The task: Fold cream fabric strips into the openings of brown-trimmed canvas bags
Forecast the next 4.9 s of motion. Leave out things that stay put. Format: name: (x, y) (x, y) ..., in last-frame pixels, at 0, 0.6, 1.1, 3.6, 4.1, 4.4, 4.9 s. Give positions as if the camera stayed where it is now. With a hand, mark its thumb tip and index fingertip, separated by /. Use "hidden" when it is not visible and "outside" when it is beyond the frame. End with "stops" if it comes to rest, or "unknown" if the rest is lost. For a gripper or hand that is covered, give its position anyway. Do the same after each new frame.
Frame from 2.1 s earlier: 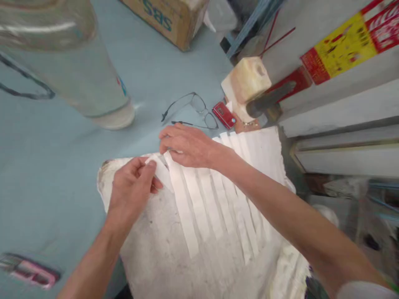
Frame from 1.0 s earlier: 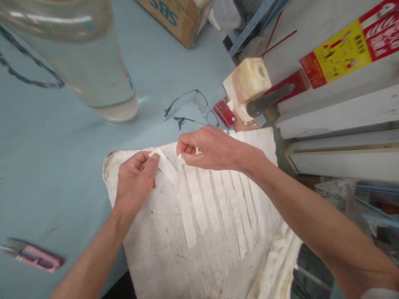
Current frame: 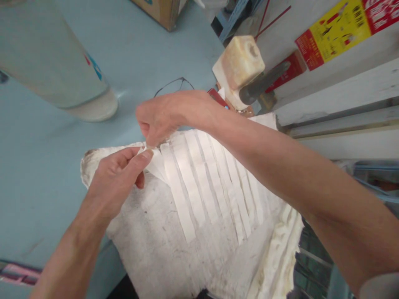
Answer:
cream fabric strip bundle: (177, 193) (176, 194) (176, 195) (178, 194) (183, 193) (186, 191) (187, 198)
left hand: (153, 155)/(149, 165) (153, 154)/(148, 168) (152, 155)/(149, 164) (168, 161)/(161, 164) (169, 156)/(163, 162) unknown
right hand: (155, 145)/(161, 144) (172, 141)/(163, 144) (170, 143)/(161, 145) (170, 147)/(168, 147) (173, 146)/(174, 146) (182, 148)/(185, 148) (187, 137)/(176, 140)

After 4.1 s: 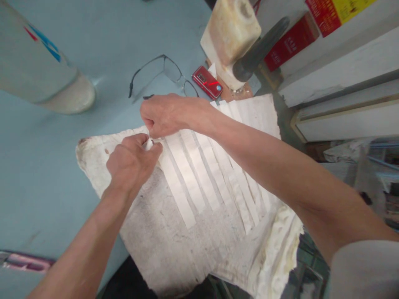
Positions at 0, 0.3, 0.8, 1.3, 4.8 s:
cream fabric strip bundle: (174, 182) (175, 180) (177, 187) (175, 193) hidden
right hand: (159, 135)/(160, 134) (168, 135)/(170, 136) (170, 122)/(161, 128) (155, 140)/(149, 139) unknown

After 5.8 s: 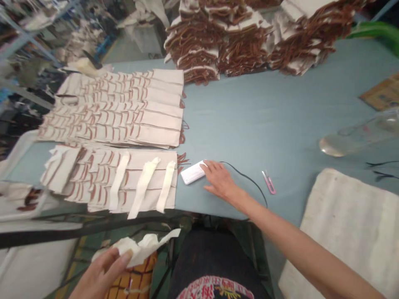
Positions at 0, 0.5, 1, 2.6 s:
cream fabric strip bundle: (142, 248) (86, 270) (67, 236) (85, 192)
left hand: (128, 250)/(127, 260) (66, 277)/(77, 284) (48, 230)/(59, 238) (87, 165)/(97, 166)
right hand: (207, 185)/(201, 167) (198, 180)/(190, 171) (160, 173)/(159, 167) (83, 196)/(77, 202)

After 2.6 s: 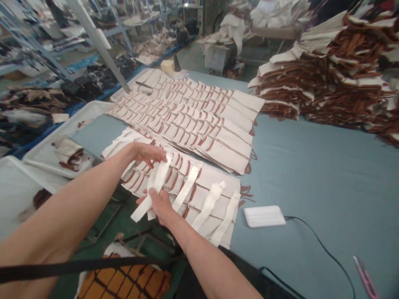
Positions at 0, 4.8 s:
left hand: (170, 162)/(170, 163) outside
right hand: (149, 189)/(142, 193) outside

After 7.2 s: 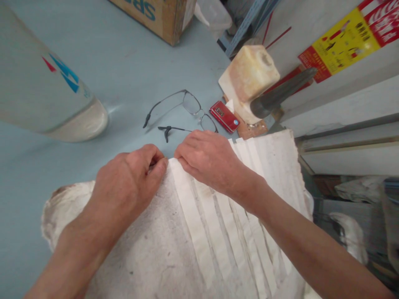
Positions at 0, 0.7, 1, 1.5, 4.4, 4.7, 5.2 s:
cream fabric strip: (192, 220) (192, 220) (193, 217) (194, 219) (196, 224) (198, 229) (195, 220)
left hand: (160, 162)/(158, 170) (162, 161)/(160, 172) (160, 163)/(166, 148) (176, 161)/(174, 170) (184, 174)/(176, 187) (188, 180)/(179, 193) (174, 169)/(176, 159)
right hand: (181, 152)/(180, 160) (189, 161)/(184, 171) (189, 154)/(184, 162) (189, 155)/(185, 162) (184, 148)/(183, 152) (192, 156)/(178, 155) (192, 151)/(178, 152)

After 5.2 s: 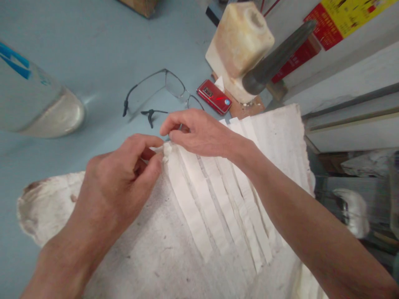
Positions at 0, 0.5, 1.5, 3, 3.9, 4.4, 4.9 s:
cream fabric strip: (187, 206) (187, 202) (187, 206) (185, 206) (180, 207) (179, 211) (180, 203)
left hand: (155, 158)/(159, 148) (157, 158)/(159, 162) (156, 140)/(154, 158) (148, 149)/(157, 158) (149, 149)/(152, 163) (139, 143)/(150, 138) (100, 142)/(106, 136)
right hand: (176, 137)/(163, 140) (179, 140)/(168, 145) (179, 141)/(163, 143) (176, 147)/(171, 152) (176, 156)/(169, 161) (184, 168)/(182, 173) (185, 165)/(180, 169)

